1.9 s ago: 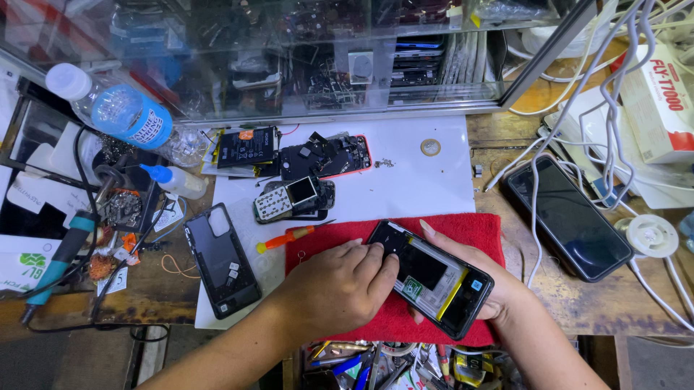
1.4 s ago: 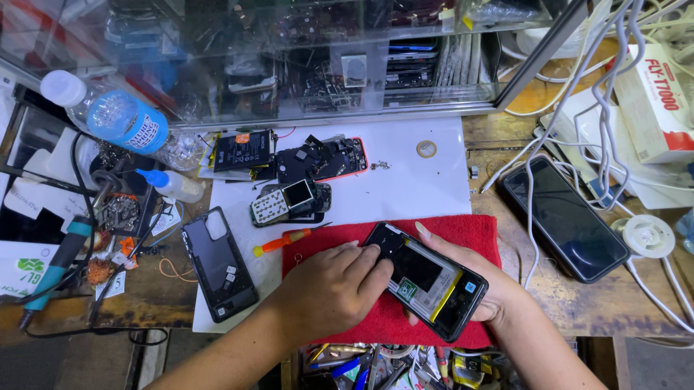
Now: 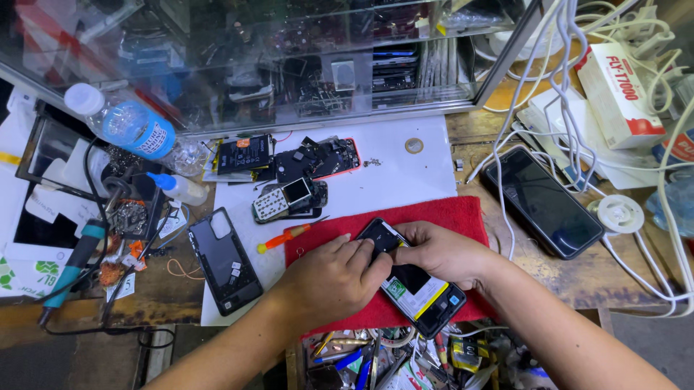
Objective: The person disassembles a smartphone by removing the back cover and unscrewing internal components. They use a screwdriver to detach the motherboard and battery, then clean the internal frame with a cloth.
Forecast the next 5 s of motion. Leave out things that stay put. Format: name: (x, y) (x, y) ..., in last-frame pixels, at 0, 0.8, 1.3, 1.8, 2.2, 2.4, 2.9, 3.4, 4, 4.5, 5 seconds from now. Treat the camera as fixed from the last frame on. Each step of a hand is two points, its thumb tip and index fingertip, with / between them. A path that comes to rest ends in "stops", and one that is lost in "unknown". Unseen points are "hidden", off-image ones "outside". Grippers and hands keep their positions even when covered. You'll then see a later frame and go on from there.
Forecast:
opened smartphone with exposed battery: (410, 277) (413, 276) (412, 276) (410, 273) (412, 269) (415, 269) (415, 272) (393, 256) (417, 236) stops
left hand: (374, 275)/(376, 256) (377, 273)/(371, 263) (376, 274)/(370, 267) (342, 272)/(346, 249) (330, 267)/(333, 255) (331, 262)/(334, 250) (346, 279)/(340, 242) (342, 284)/(340, 264) (390, 294)/(381, 269) (395, 287)/(391, 261) (397, 285)/(391, 265)
right hand: (390, 262)/(372, 254) (389, 260)/(374, 253) (388, 259)/(373, 252) (392, 258)/(371, 247) (400, 252)/(371, 231) (402, 251)/(374, 232) (400, 256)/(371, 237) (437, 195)/(408, 219) (421, 230)/(434, 171) (431, 251)/(435, 171) (429, 255)/(435, 169)

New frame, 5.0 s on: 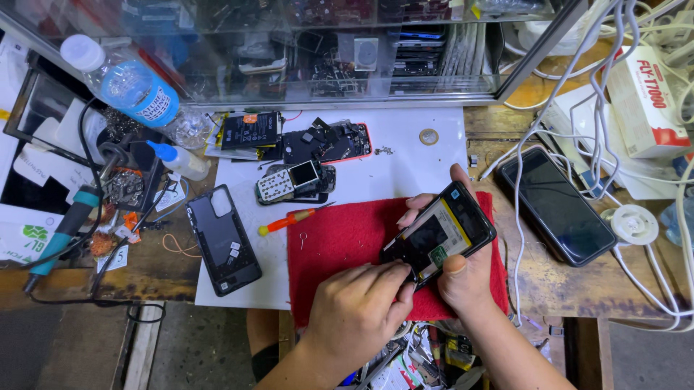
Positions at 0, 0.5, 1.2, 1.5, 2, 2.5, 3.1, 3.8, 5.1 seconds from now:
left hand: (410, 288)/(404, 267) (405, 292)/(406, 263) (407, 294)/(404, 270) (405, 294)/(401, 279) (399, 293)/(396, 277) (400, 293)/(395, 279) (365, 287)/(360, 272) (321, 274)/(314, 259) (324, 372)/(317, 361)
right hand: (453, 264)/(458, 167) (453, 262)/(461, 168) (448, 260)/(464, 169) (443, 258)/(464, 168) (415, 283)/(429, 208) (413, 279)/(430, 210) (417, 265)/(436, 204) (418, 270)/(431, 208) (420, 265)/(430, 205)

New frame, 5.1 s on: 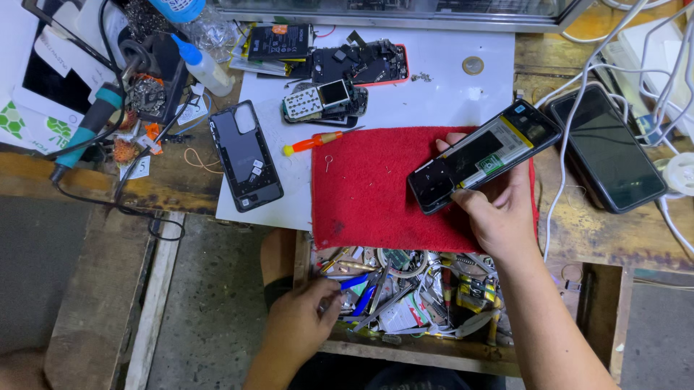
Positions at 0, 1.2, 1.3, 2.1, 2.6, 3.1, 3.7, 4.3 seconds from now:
left hand: (343, 297)/(336, 287) (353, 283)/(349, 277) (327, 279)/(321, 276) (291, 212)/(275, 189) (311, 197)/(297, 171) (303, 193)/(312, 167) (324, 202)/(330, 181) (321, 206)/(322, 186)

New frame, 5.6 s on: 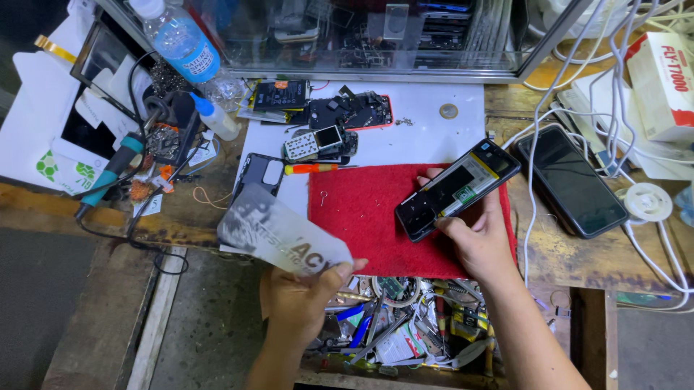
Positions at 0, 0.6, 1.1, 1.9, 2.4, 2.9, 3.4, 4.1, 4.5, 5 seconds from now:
clear plastic film printed PRIVACY: (284, 235) (434, 210) (453, 225) (433, 229) (455, 232) (458, 231) (449, 226) (296, 171) (321, 188) (321, 188)
left hand: (341, 263)/(338, 256) (409, 240)/(407, 228) (418, 250)/(414, 229) (410, 252)/(404, 239) (421, 258)/(416, 234) (420, 258)/(417, 233) (408, 246)/(411, 237) (319, 207)/(291, 180) (399, 238)/(397, 206) (413, 237)/(422, 211)
right hand: (438, 223)/(456, 165) (434, 217)/(458, 163) (424, 232)/(454, 167) (430, 224)/(457, 168) (429, 218)/(448, 172) (425, 225)/(449, 171) (436, 226)/(461, 166) (440, 222)/(460, 165) stops

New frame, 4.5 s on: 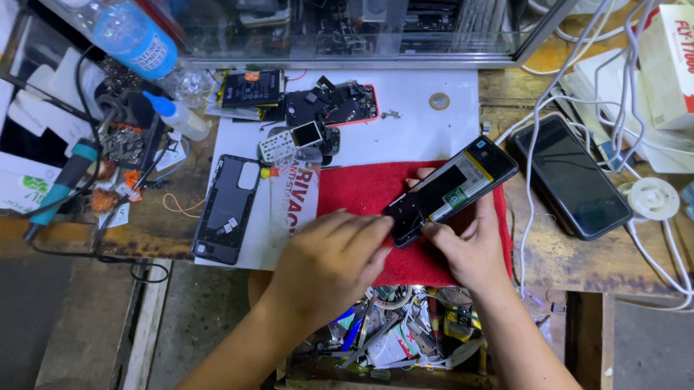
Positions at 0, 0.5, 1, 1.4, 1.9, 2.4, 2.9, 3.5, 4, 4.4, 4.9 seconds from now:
opened smartphone with exposed battery: (449, 191) (453, 192) (453, 190) (454, 189) (454, 190) (454, 196) (455, 198) stops
small black camera lens cover: (407, 226) hidden hidden hidden hidden hidden hidden (333, 194) (338, 197) stops
clear plastic film printed PRIVACY: (293, 206) (293, 206) (293, 206) (293, 206) (293, 206) (293, 206) (293, 206) (293, 206) (297, 199) (296, 191) (277, 132)
left hand: (382, 254)/(380, 220) (398, 252)/(407, 223) (398, 251)/(405, 227) (400, 251)/(414, 214) (399, 249)/(413, 212) (399, 253)/(425, 216) (399, 246)/(420, 225) (318, 214)/(332, 184) (314, 221)/(274, 188) (307, 228)/(264, 184) (296, 183)/(277, 149)
right hand: (427, 229)/(445, 169) (427, 229)/(449, 170) (428, 228)/(449, 170) (429, 228)/(447, 171) (427, 228)/(444, 174) (447, 224)/(444, 170) (453, 195)/(438, 176) (460, 192)/(441, 172) (466, 193)/(447, 169) (466, 195)/(451, 168) (500, 192)/(470, 167)

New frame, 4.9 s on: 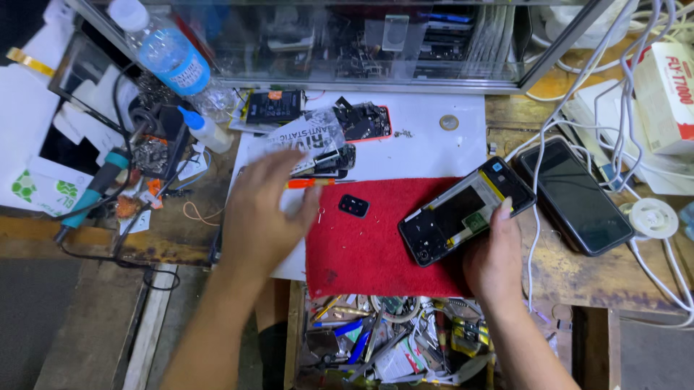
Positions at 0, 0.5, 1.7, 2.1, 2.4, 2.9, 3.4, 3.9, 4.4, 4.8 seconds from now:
opened smartphone with exposed battery: (466, 210) (472, 213) (471, 194) (463, 197) (451, 211) (438, 222) stops
left hand: (316, 186)/(301, 154) (355, 333)/(352, 320) (438, 261)/(429, 254) (422, 246)/(414, 245) (352, 233)/(352, 218) (364, 320)/(362, 313) (339, 313)/(337, 302) (349, 330)/(342, 323) (289, 192)/(282, 178) (298, 198)/(286, 187)
right hand: (508, 201)/(479, 177) (527, 198)/(527, 170) (525, 208)/(537, 170) (517, 213)/(532, 177) (504, 223)/(517, 186) (474, 238)/(494, 190) (477, 228)/(493, 190) stops

